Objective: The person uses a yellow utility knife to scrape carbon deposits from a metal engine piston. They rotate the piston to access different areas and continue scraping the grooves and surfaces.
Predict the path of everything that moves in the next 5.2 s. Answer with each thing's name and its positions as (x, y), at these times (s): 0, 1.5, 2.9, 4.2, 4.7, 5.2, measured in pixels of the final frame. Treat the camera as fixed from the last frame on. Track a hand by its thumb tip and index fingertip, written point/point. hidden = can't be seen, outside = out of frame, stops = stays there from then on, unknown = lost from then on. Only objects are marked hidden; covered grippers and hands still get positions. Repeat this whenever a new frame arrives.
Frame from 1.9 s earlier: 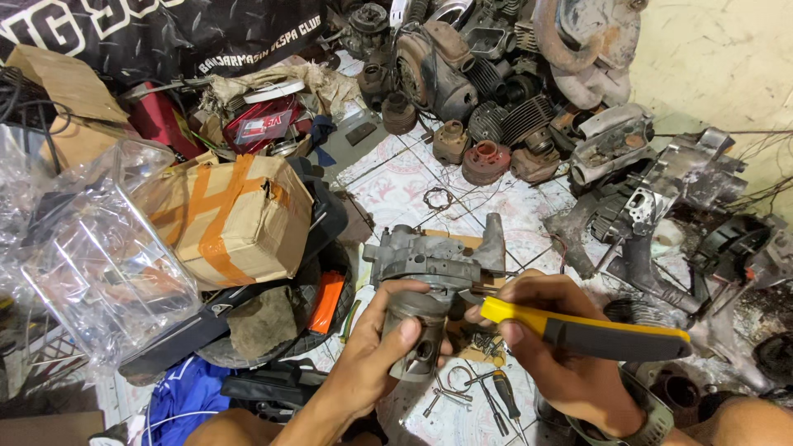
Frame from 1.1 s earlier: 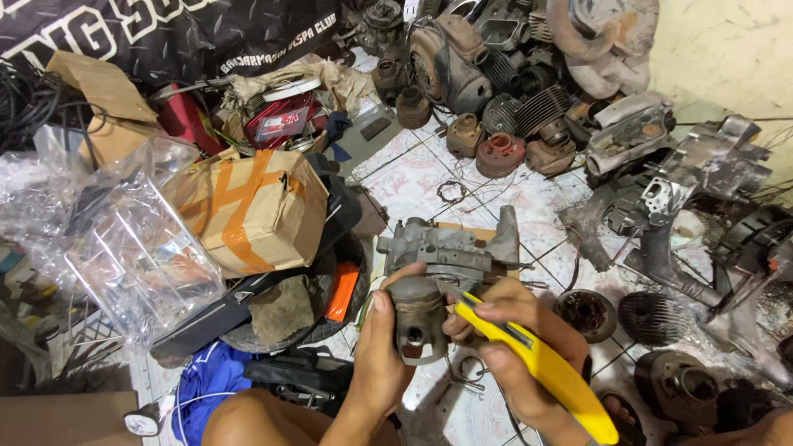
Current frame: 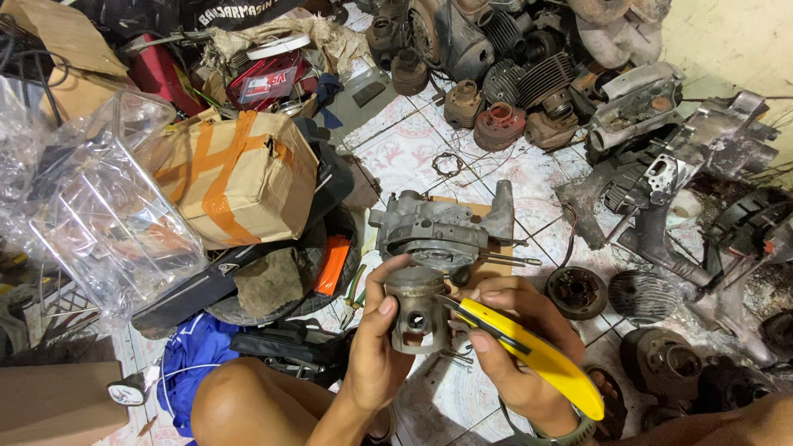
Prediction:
metal engine piston: (419, 311) (413, 306) (449, 311) stops
yellow utility knife: (529, 351) (493, 398) (515, 401) (515, 402) (519, 399) (522, 397)
left hand: (389, 301)/(407, 259) (426, 346)/(409, 253) (447, 348)/(444, 263) (427, 313)/(448, 259) stops
right hand: (479, 335)/(492, 300) (461, 364)/(452, 347) (507, 383)/(477, 359) (507, 383)/(480, 357) (509, 374)/(481, 352) (513, 371)/(482, 352)

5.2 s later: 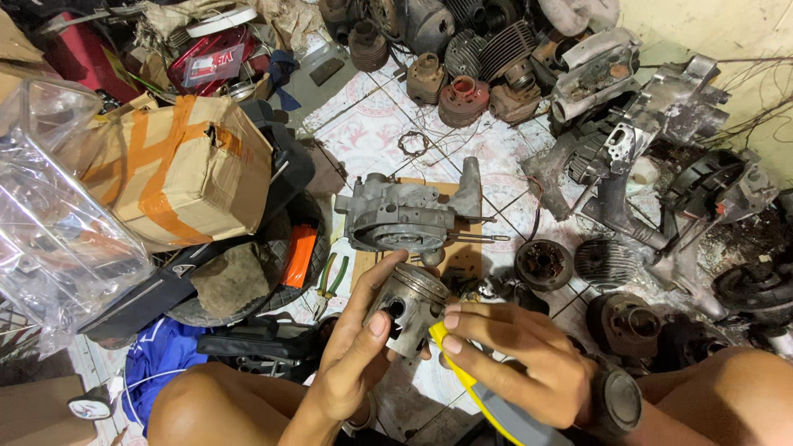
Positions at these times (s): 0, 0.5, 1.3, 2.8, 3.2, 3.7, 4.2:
metal engine piston: (408, 308) (407, 309) (409, 310) (424, 296) stops
yellow utility knife: (484, 391) (484, 392) (477, 397) (495, 384) (498, 379) (495, 385) (492, 385)
left hand: (383, 315)/(405, 256) (382, 318)/(405, 256) (393, 325)/(403, 259) (443, 333)/(424, 244) (450, 327)/(428, 247) (451, 334)/(431, 247) (449, 335)/(430, 249)
right hand: (475, 364)/(443, 348) (474, 368)/(443, 350) (470, 380)/(441, 358) (476, 359)/(457, 344) (477, 352)/(463, 336) (473, 358)/(466, 321) (471, 357)/(464, 320)

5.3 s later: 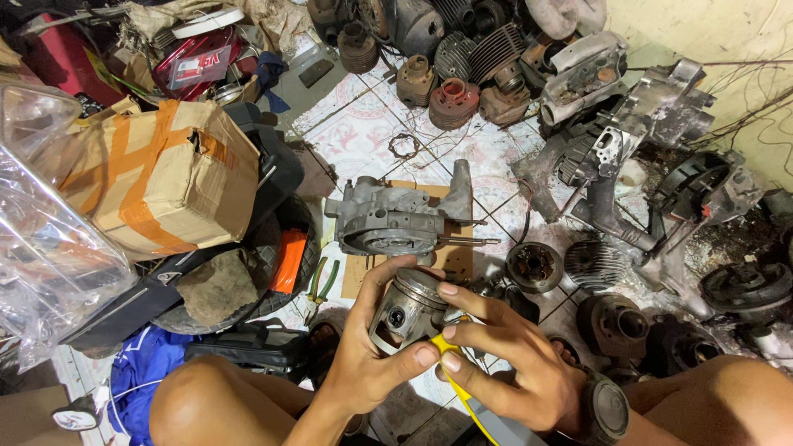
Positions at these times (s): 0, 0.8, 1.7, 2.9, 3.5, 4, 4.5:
right hand: (457, 370)/(449, 333) (458, 361)/(448, 329) (463, 355)/(454, 329) (461, 358)/(449, 332) stops

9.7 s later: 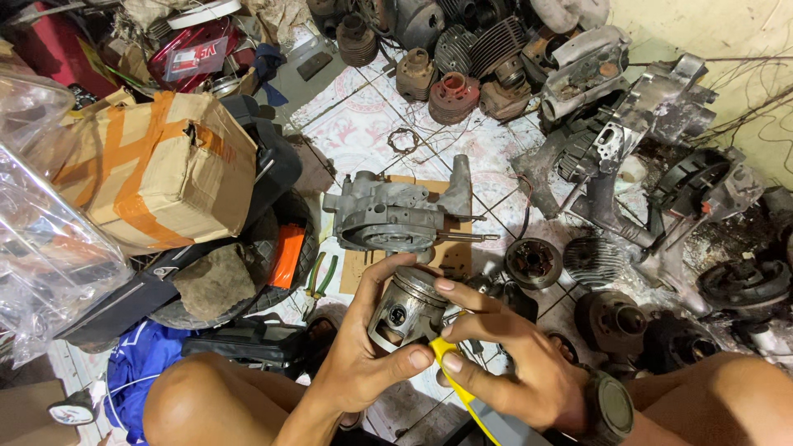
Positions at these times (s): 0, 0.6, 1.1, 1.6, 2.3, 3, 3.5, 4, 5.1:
left hand: (424, 354)/(415, 259) (426, 352)/(416, 257) (422, 352)/(416, 258) (422, 351)/(419, 259) (416, 347)/(421, 260) (418, 354)/(415, 259) (431, 368)/(416, 257) (386, 321)/(419, 258) (384, 298)/(411, 254)

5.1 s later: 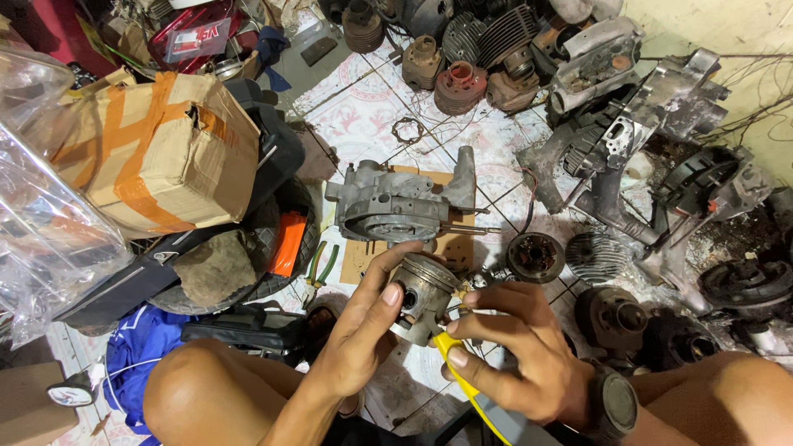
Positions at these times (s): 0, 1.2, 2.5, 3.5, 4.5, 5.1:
yellow utility knife: (483, 396) (483, 396) (496, 390) (494, 392) (496, 395) (504, 397)
left hand: (394, 289)/(421, 245) (400, 290)/(424, 248) (424, 332)/(425, 249) (427, 331)/(425, 249) (424, 336)/(428, 253) (418, 340)/(429, 256)

